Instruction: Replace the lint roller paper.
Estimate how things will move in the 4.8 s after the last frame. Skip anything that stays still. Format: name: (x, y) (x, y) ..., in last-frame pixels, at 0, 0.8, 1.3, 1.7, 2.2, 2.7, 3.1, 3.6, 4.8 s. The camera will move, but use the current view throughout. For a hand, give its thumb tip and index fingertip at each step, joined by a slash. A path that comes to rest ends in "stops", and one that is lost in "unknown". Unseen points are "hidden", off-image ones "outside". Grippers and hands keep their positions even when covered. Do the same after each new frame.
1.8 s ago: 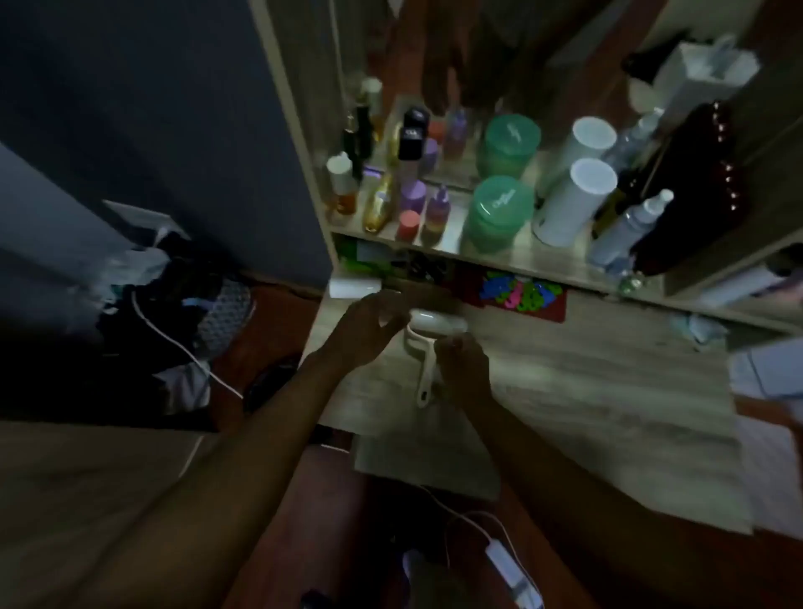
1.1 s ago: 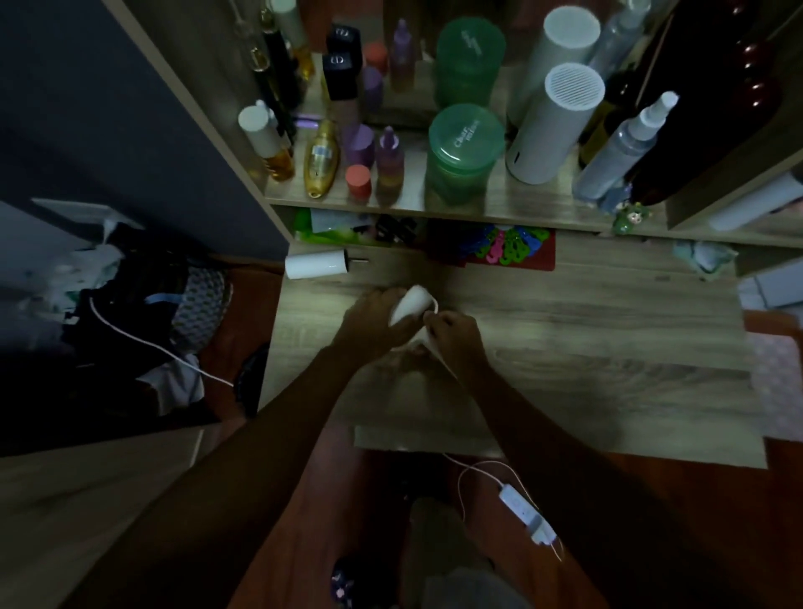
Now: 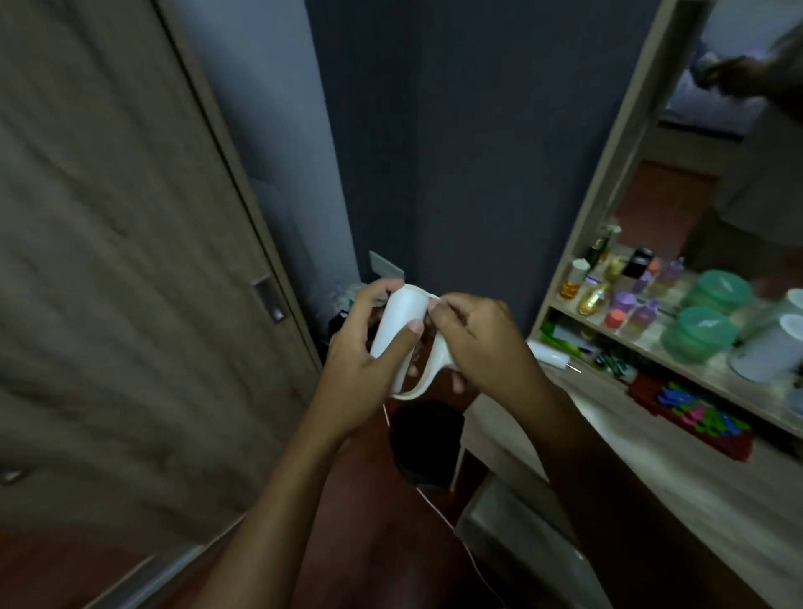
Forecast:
white lint roller handle: (440, 355) (494, 275) (514, 291) (529, 305) (587, 384) (597, 428) (602, 423) stops
thin white lint paper roll: (399, 329) (455, 275) (477, 289) (481, 295) (527, 336) (547, 372) (548, 389) (552, 401) (526, 372)
round white end cap: hidden hidden hidden (477, 332) (513, 373) (530, 413) (529, 430) (537, 441) hidden
left hand: (416, 323)/(406, 284) (456, 245)/(454, 237) (475, 264)/(469, 260) (475, 271)/(469, 269) (526, 316)/(519, 315) (548, 349)/(545, 349) (551, 363)/(542, 362) (552, 376)/(547, 378) (521, 356)/(503, 362)
right hand: (436, 299)/(433, 330) (469, 241)/(477, 273) (490, 261)/(497, 287) (510, 278)/(523, 303) (587, 365)/(585, 378) (595, 405)/(601, 422) (556, 359)/(552, 365) (567, 376)/(561, 384) (555, 402)/(557, 406)

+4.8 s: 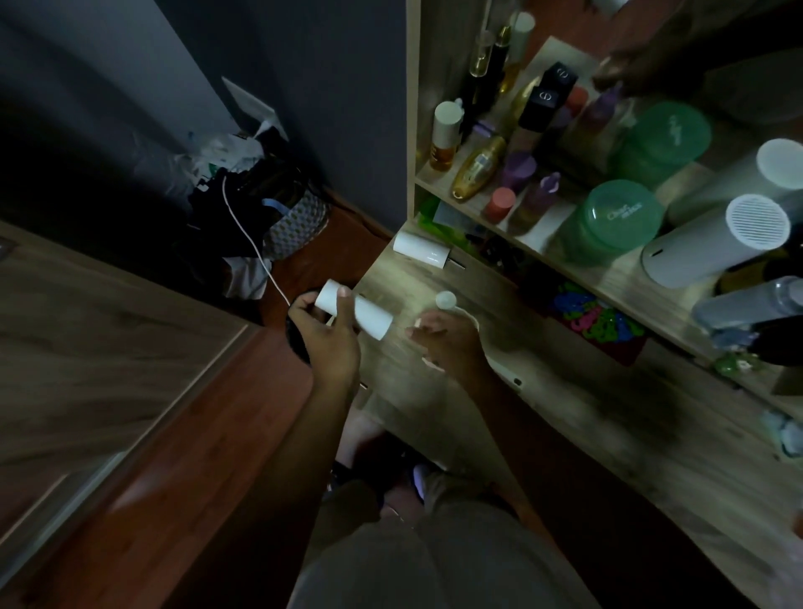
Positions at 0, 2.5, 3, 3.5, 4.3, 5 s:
thin white lint paper roll: (355, 310) (302, 366) (313, 350) hidden hidden hidden
white lint paper refill roll: (422, 249) (422, 249) (422, 249) (422, 249) (425, 254) (377, 303)
round white end cap: (445, 300) (445, 300) (445, 300) (445, 300) (446, 300) (423, 288)
right hand: (413, 328)/(419, 330) (308, 366)/(320, 368) (320, 354)/(325, 356) (276, 327)/(278, 328) (447, 305)/(451, 300) (420, 295)/(432, 291)

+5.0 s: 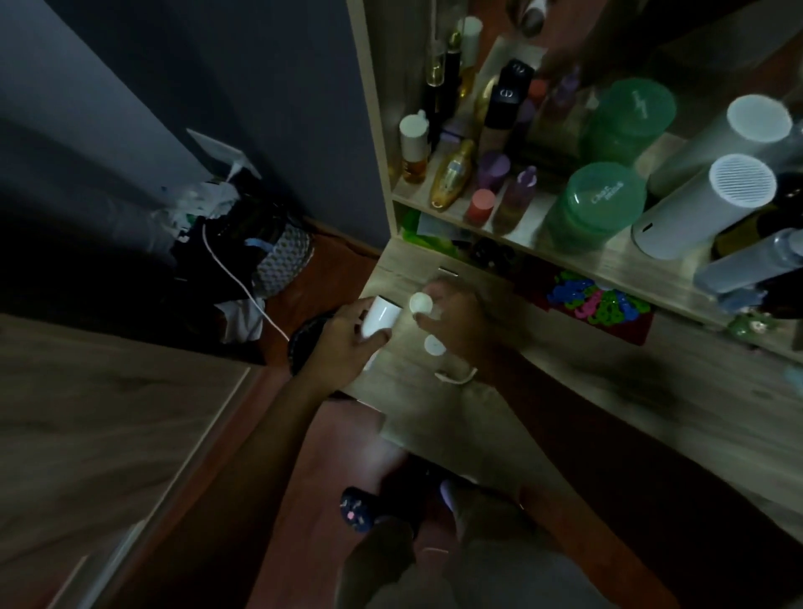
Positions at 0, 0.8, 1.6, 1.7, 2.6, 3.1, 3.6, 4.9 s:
white lint paper refill roll: (376, 326) (253, 438) (235, 454) (227, 451) (291, 371) (282, 348) (245, 349) (206, 346)
round white end cap: (420, 303) (274, 359) (225, 366) (219, 359) hidden hidden hidden hidden
round white end cap: (434, 344) (434, 344) (434, 344) (434, 344) (434, 344) (418, 340) (397, 335) (280, 371)
left hand: (391, 332)/(379, 305) (276, 417)/(234, 322) (257, 426)/(213, 337) (256, 419)/(199, 325) (311, 344)/(289, 298) (264, 324)/(252, 305) (222, 329)/(210, 312) (162, 324)/(163, 301)
right hand: (418, 311)/(429, 305) (301, 351)/(266, 328) (280, 346)/(225, 321) (275, 342)/(216, 310) (349, 280)/(344, 268) (436, 361)/(417, 328) (394, 330)/(388, 325) (287, 382)/(288, 366)

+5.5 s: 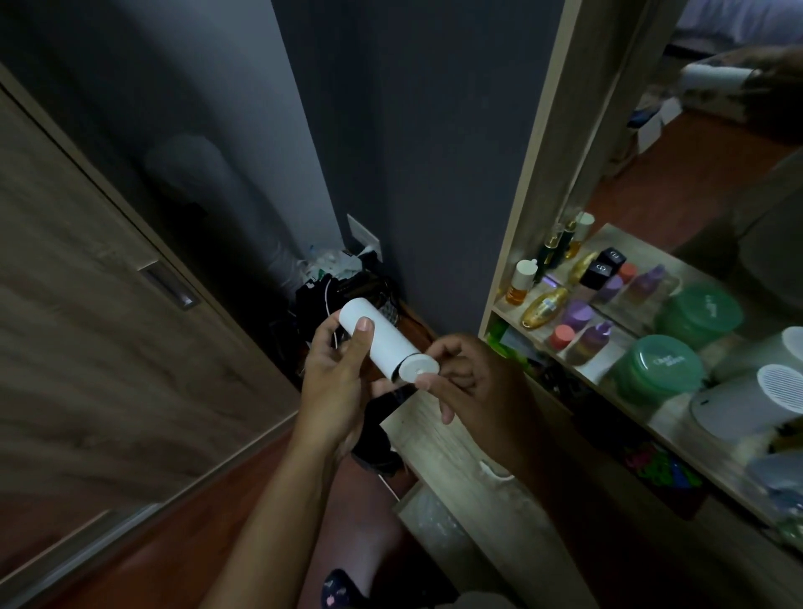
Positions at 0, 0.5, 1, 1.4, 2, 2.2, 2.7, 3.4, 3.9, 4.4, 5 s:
white lint roller handle: (501, 476) (501, 476) (501, 476) (501, 476) (501, 476) (501, 476) (526, 456) (505, 434) (472, 383) (467, 382) (451, 395)
white lint paper refill roll: (380, 340) (383, 339) (391, 340) (397, 347) (406, 339) (406, 342) (409, 354) (393, 349) (395, 348) (397, 356) (385, 360)
round white end cap: (418, 368) (414, 370) (417, 373) (418, 387) (426, 382) (425, 383) (423, 386) (419, 390) (422, 393) (421, 412) (404, 427)
left hand: (368, 319)/(365, 309) (372, 317)/(367, 306) (381, 320)/(378, 305) (390, 331)/(388, 312) (419, 349)/(398, 298) (420, 352)/(397, 304) (420, 360)/(400, 315) (404, 353)/(381, 310) (403, 350)/(385, 307) (403, 357)/(388, 312) (387, 354)/(377, 311)
right hand: (423, 374)/(427, 362) (422, 370)/(428, 378) (421, 376)/(432, 367) (420, 389)/(437, 379) (431, 386)/(439, 373) (439, 382)/(443, 369) (515, 460)/(529, 460) (485, 392)/(490, 411) (447, 316)/(451, 334) (438, 305)/(447, 326) (428, 308)/(438, 325)

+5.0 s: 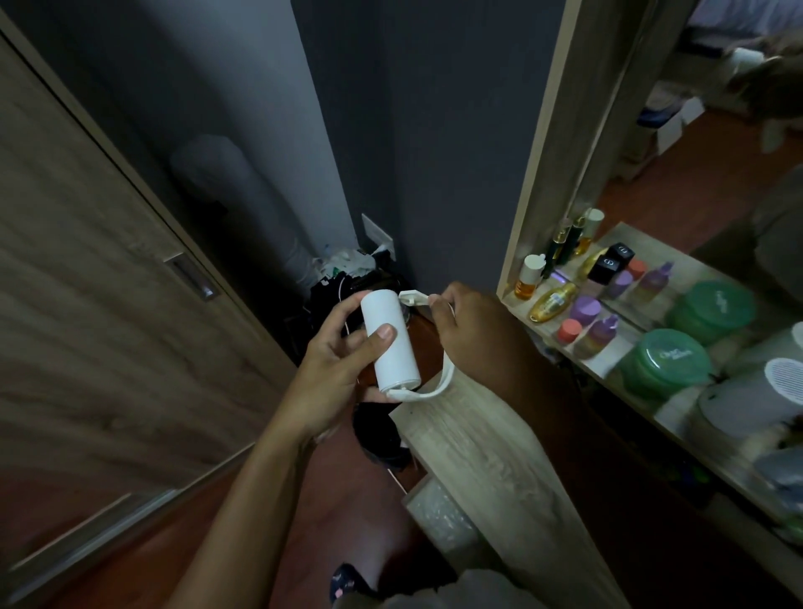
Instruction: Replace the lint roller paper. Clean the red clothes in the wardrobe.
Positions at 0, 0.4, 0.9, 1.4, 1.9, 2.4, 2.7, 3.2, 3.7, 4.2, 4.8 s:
white lint roller handle: (448, 365) (442, 374) (448, 369) (442, 369) (422, 350) (276, 309) (195, 253) (112, 181) (122, 176) (18, 179) outside
white lint paper refill roll: (390, 340) (393, 350) (406, 341) (403, 350) (378, 344) (259, 291) (204, 236) (140, 173) (155, 172) (52, 177) outside
round white end cap: hidden hidden (412, 282) (409, 289) (384, 285) hidden hidden hidden hidden hidden hidden
wooden sliding wardrobe door: (119, 314) (119, 314) (119, 314) (119, 314) (119, 314) (119, 314) (119, 314) outside outside outside outside
left hand: (392, 333)/(384, 295) (402, 338)/(398, 304) (413, 336)/(397, 273) (409, 349)/(388, 272) (385, 338)/(361, 276) (226, 277)/(235, 271) (140, 262)/(150, 290) (178, 265)/(172, 282) (166, 269)/(158, 286) (13, 264)/(4, 281) outside
right hand: (433, 293)/(443, 311) (435, 297)/(442, 318) (439, 285)/(444, 299) (435, 291)/(434, 301) (415, 287)/(407, 299) (297, 321)/(313, 339) (223, 260)/(222, 277) (151, 194)/(151, 203) (151, 195)/(156, 198) (52, 207)/(75, 214) outside

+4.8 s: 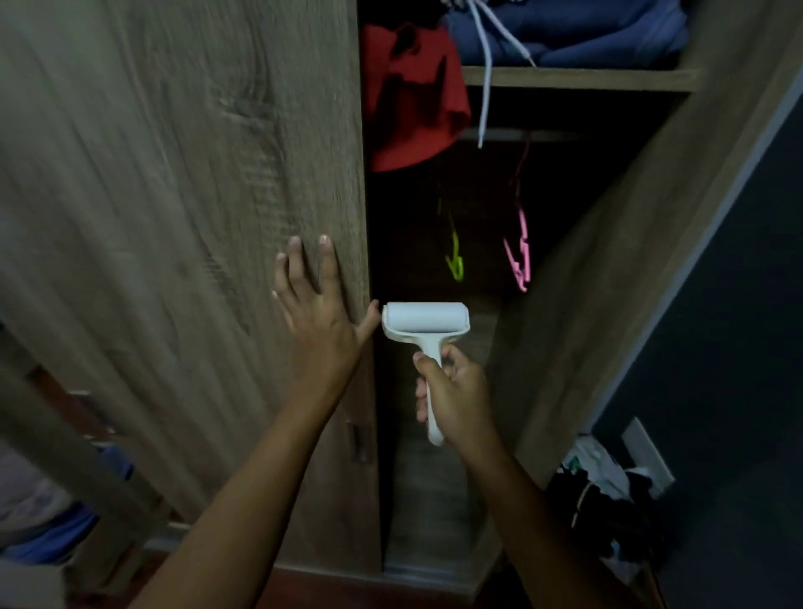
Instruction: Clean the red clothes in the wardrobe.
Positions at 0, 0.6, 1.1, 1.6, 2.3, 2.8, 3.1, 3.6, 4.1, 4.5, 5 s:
white lint roller handle: (430, 352) (355, 338) (325, 336) (334, 335) (423, 307) (352, 269) (331, 386) (329, 333) (349, 269) (341, 310) (331, 366)
white lint paper refill roll: (425, 316) (342, 307) (310, 304) (317, 302) (404, 279) (329, 242) (305, 379) (304, 319) (329, 249) (318, 294) (308, 361)
round white end cap: hidden (311, 302) (282, 296) (291, 295) (399, 266) (311, 240) hidden hidden hidden hidden hidden
wooden sliding wardrobe door: (207, 270) outside outside outside (120, 214) stops
red long-sleeved garment: hidden (314, 340) (314, 340) (314, 340) (352, 314) (322, 343) (325, 332) (314, 340) (302, 337) (308, 333) (301, 334)
left hand: (375, 299)/(318, 241) (245, 286)/(178, 231) (204, 286)/(133, 229) (189, 285)/(110, 227) (335, 308)/(332, 307) (253, 309)/(269, 331) (242, 304)/(260, 326) (239, 306)/(258, 325) (238, 307)/(251, 333) (234, 305)/(248, 329) (232, 309)/(248, 335)
right hand: (419, 356)/(420, 370) (345, 342)/(335, 345) (317, 335)/(304, 349) (329, 338)/(315, 341) (421, 311)/(405, 314) (352, 273)/(341, 283) (336, 389)/(338, 410) (331, 339)/(329, 353) (352, 271)/(346, 293) (346, 307)/(340, 327) (338, 366)/(340, 381)

